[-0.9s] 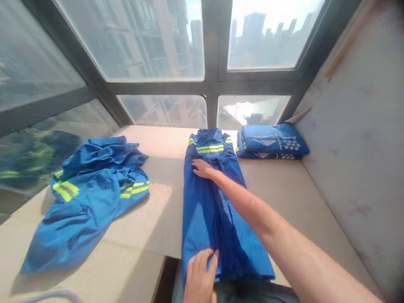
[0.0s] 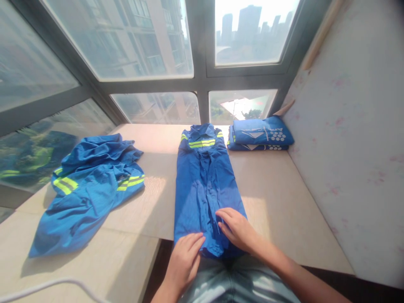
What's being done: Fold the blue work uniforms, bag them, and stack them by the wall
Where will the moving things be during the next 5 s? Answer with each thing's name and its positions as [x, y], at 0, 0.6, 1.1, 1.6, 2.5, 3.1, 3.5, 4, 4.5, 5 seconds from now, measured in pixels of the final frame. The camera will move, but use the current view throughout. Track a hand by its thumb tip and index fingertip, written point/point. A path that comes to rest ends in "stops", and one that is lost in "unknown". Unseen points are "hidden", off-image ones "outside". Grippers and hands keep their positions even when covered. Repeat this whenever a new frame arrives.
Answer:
left hand: [196, 251]/[207, 240] [199, 250]/[209, 239] [210, 250]/[214, 237] [207, 254]/[218, 241] [193, 242]/[199, 236] [196, 250]/[207, 240] [207, 256]/[212, 242] [205, 256]/[214, 247] [206, 263]/[215, 251] [207, 211]/[217, 205]
right hand: [220, 225]/[214, 217] [222, 251]/[212, 235] [219, 256]/[206, 225] [235, 250]/[223, 234] [230, 260]/[221, 242] [210, 258]/[209, 248] [211, 254]/[210, 247] [228, 250]/[218, 239] [223, 255]/[211, 244] [217, 255]/[214, 251]

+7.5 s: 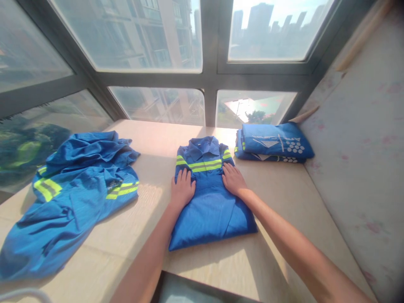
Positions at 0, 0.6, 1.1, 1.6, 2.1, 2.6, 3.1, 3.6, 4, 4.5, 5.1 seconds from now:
blue work uniform with reflective stripes: [209, 190] [211, 198] [212, 205] [211, 207] [209, 200] [210, 200] [213, 214] [217, 239] [219, 252] [221, 256] [219, 247]
left hand: [194, 181]/[191, 171] [191, 188]/[191, 179] [176, 202]/[175, 199] [178, 201]/[181, 199] [178, 194]/[176, 187] [201, 210]/[208, 196] [186, 221]/[197, 214] [159, 259]/[189, 240] [172, 264]/[190, 254] [175, 267]/[192, 255] [179, 250]/[193, 240]
right hand: [223, 175]/[221, 167] [225, 183]/[224, 174] [244, 189]/[242, 185] [240, 191]/[241, 193] [237, 186]/[236, 177] [225, 203]/[216, 192] [243, 212]/[232, 208] [266, 247]/[247, 235] [275, 292]/[255, 258] [270, 295]/[254, 267] [264, 247]/[248, 239]

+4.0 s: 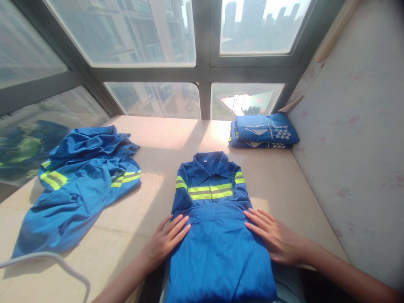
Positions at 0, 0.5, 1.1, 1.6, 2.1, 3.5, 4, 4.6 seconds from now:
blue work uniform with reflective stripes: [215, 224] [217, 227] [216, 220] [215, 210] [212, 180] stops
left hand: [175, 236]/[190, 228] [177, 238]/[192, 227] [181, 224]/[192, 215] [180, 206]/[184, 203] [184, 186]/[185, 190] [188, 155]/[188, 156] [186, 161]/[189, 157] [188, 157]/[188, 159]
right hand: [262, 251]/[245, 226] [259, 253]/[245, 233] [254, 218]/[240, 212] [248, 202]/[241, 199] [240, 174]/[237, 184] [234, 150]/[233, 151] [234, 153]/[233, 153] [234, 153]/[233, 154]

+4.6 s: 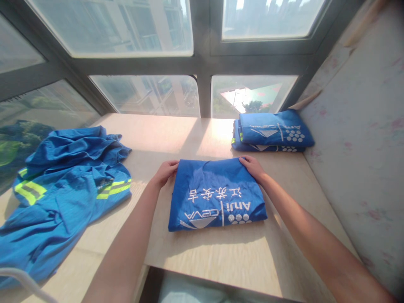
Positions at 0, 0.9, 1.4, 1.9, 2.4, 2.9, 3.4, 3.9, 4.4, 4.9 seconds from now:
blue work uniform with reflective stripes: [216, 193] [214, 193] [213, 193] [212, 193] [212, 192] [210, 194] [220, 206] [218, 212] stops
left hand: [185, 165]/[186, 165] [183, 164]/[184, 161] [179, 165]/[179, 164] [174, 168]/[176, 159] [205, 182]/[198, 167] [185, 185]/[179, 175] [178, 209]/[177, 199] [185, 212]/[181, 207] [186, 213]/[185, 214] [190, 213]/[186, 195]
right hand: [239, 158]/[237, 159] [238, 159]/[236, 159] [236, 159]/[235, 160] [241, 158]/[239, 155] [223, 177]/[225, 165] [227, 179]/[230, 167] [262, 193]/[259, 185] [264, 207]/[262, 198] [265, 207]/[261, 199] [254, 205]/[250, 189]

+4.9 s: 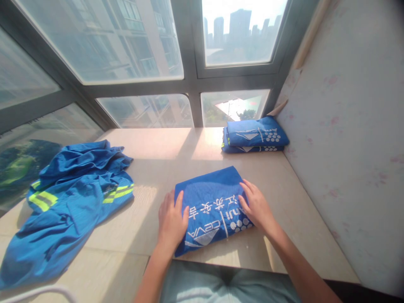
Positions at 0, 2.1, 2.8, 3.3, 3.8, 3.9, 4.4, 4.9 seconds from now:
blue work uniform with reflective stripes: [213, 208] [232, 215] [255, 124] [255, 124] [255, 124] [255, 124] [255, 122] [256, 133]
stack of folded blue uniforms: [254, 136] [254, 136] [254, 136] [254, 136] [254, 136] [254, 136] [254, 140] [254, 153]
left hand: [186, 206]/[183, 193] [204, 208]/[199, 200] unknown
right hand: [240, 196]/[237, 184] [275, 202]/[272, 193] [291, 128]/[293, 119] [261, 173]/[260, 166] [258, 164]/[259, 157] [266, 158]/[269, 152] [271, 145]/[273, 144] [274, 160]/[276, 159]

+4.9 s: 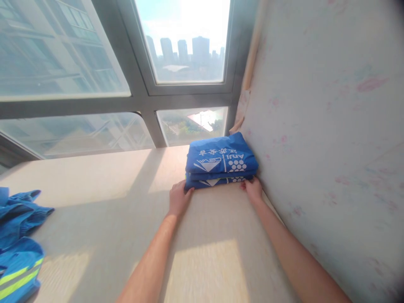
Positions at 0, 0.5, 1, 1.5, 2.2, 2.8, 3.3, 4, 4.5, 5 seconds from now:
blue work uniform with reflective stripes: [19, 240] [19, 240] [19, 240] [19, 240] outside outside [91, 286] outside outside outside
left hand: [193, 187]/[191, 182] [198, 182]/[194, 182] [194, 157]/[191, 158] [192, 165]/[190, 163] outside [89, 290]/[94, 275] [176, 275]/[181, 254] outside outside outside
right hand: [243, 179]/[245, 178] [242, 174]/[244, 173] [236, 142]/[235, 136] [230, 139]/[234, 137] [183, 220]/[179, 212] [182, 220]/[180, 212] [194, 230]/[194, 217] [208, 235]/[202, 226] [207, 238]/[201, 231] [208, 238]/[200, 232]

